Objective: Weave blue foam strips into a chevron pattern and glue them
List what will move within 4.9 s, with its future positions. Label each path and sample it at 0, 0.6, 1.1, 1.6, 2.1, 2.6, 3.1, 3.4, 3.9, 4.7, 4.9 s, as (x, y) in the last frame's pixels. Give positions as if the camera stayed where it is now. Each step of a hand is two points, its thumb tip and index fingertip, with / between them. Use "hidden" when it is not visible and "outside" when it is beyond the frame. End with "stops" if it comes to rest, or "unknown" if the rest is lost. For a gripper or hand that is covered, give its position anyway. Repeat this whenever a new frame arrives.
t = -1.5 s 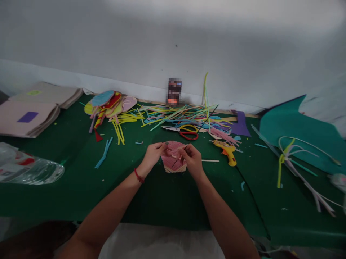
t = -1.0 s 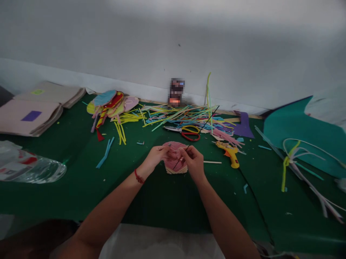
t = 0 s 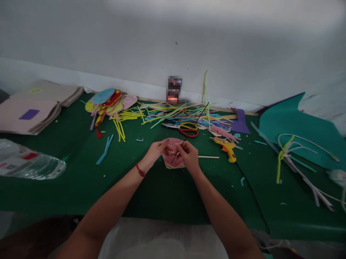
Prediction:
pink and blue chevron-patterned pad: (174, 153) (174, 153) (175, 153) (175, 153) (175, 153) (175, 153) (174, 148) (174, 145) (173, 146) (174, 148) (173, 145)
thin black stick: (190, 132) (190, 133) (196, 133) (198, 130) (195, 133) (182, 146) (202, 123) (194, 137) (180, 153) (218, 115) (199, 136)
long pale pink strip: (200, 156) (200, 156) (200, 156) (200, 156) (200, 156) (190, 155) (215, 159) (215, 159) (215, 159) (203, 145) (220, 165)
left hand: (170, 139)/(172, 149) (171, 143)/(173, 144) (123, 129)/(126, 125) (143, 129)/(144, 137) (148, 133)/(149, 131) (165, 144)/(162, 142) (164, 138)/(159, 136) (167, 137)/(167, 135) (167, 136)/(167, 137) (169, 138)/(168, 140) (167, 135)/(168, 137)
right hand: (176, 145)/(178, 148) (180, 142)/(179, 144) (189, 137)/(186, 139) (190, 137)/(187, 139) (192, 137)/(191, 144) (177, 154)/(181, 154) (195, 136)/(195, 139) (188, 137)/(190, 146) (184, 151)/(183, 166) (212, 131)/(203, 137) (199, 134)/(191, 141)

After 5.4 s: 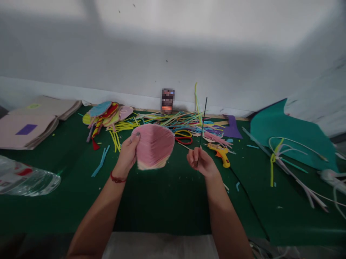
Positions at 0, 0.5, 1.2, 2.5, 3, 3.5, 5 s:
pink and blue chevron-patterned pad: (153, 146) (169, 160) (168, 157) (168, 157) (172, 151) (163, 131) (158, 125)
thin black stick: (202, 130) (181, 163) (195, 156) (193, 125) (198, 127) (206, 145) (174, 152)
left hand: (142, 135)/(145, 136) (163, 149)/(164, 150) (160, 146)/(162, 148) (160, 146)/(163, 146) (166, 152)/(168, 150) (156, 130)/(161, 129) (161, 126)/(160, 125)
right hand: (200, 148)/(196, 160) (186, 149)/(179, 158) (196, 142)/(192, 151) (185, 144)/(183, 149) (186, 145)/(188, 149) (203, 140)/(192, 141) (173, 152)/(176, 158)

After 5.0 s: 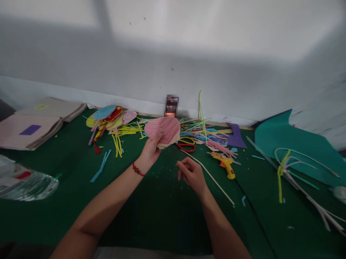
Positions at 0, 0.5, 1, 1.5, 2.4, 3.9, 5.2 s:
thin black stick: (178, 160) (177, 158) (180, 160) hidden hidden (188, 177) hidden
left hand: (165, 133)/(164, 131) (169, 135)/(169, 131) (173, 136)/(171, 133) (172, 137)/(170, 133) (171, 137)/(170, 134) (173, 141)/(170, 139) (173, 141)/(172, 144)

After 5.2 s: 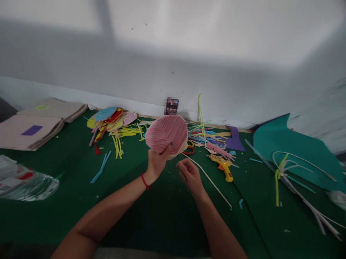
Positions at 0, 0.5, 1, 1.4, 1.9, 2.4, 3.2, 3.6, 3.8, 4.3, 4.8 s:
pink and blue chevron-patterned pad: (167, 135) (168, 138) (169, 137) (170, 137) (170, 139) (169, 140) (167, 139) (171, 138) (190, 134) (172, 142) (169, 138)
left hand: (172, 144)/(171, 146) (173, 144)/(173, 143) (172, 140)/(171, 135) (173, 142)/(172, 137) (172, 142)/(170, 135) (173, 143)/(170, 136) (169, 141)/(167, 136) (173, 143)/(172, 139) (175, 147)/(172, 139) (172, 141)/(172, 137) (169, 140)/(168, 136)
right hand: (178, 162)/(178, 167) (180, 163)/(180, 168) (182, 163)/(180, 167) (181, 164)/(182, 169) (181, 166)/(184, 170) (180, 163)/(181, 167) (179, 165)/(180, 169) (181, 161)/(182, 166) (190, 159)/(190, 162) (183, 163)/(180, 163) (180, 164)/(178, 167)

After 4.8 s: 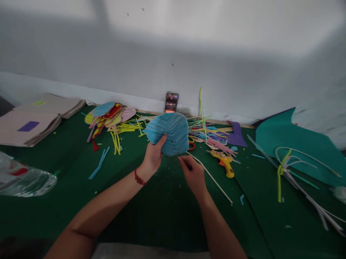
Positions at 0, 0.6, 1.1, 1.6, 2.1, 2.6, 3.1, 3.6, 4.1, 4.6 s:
left hand: (168, 134)/(167, 131) (167, 136)/(165, 131) (168, 136)/(166, 132) (168, 137)/(167, 132) (169, 136)/(167, 133) (171, 139)/(169, 135) (171, 141)/(169, 137) (170, 140)/(168, 136) (169, 141)/(169, 140) (166, 137)/(166, 136)

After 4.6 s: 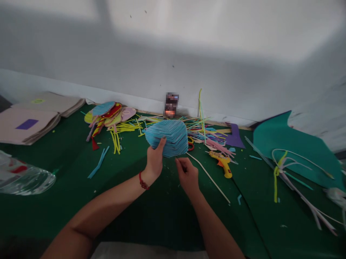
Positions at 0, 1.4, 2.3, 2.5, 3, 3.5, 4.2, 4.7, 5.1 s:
left hand: (167, 137)/(166, 136) (168, 140)/(166, 140) (169, 142)/(168, 145) (169, 142)/(168, 143) (171, 139)/(170, 137) (170, 135)/(170, 129) (168, 136)/(165, 130) (170, 137)/(167, 132) (166, 138)/(168, 133)
right hand: (176, 161)/(176, 165) (177, 159)/(177, 164) (177, 158)/(177, 163) (178, 159)/(178, 163) (179, 160)/(179, 165) (181, 159)/(181, 162) (187, 156)/(182, 153) (185, 156)/(180, 158) (191, 154)/(186, 152)

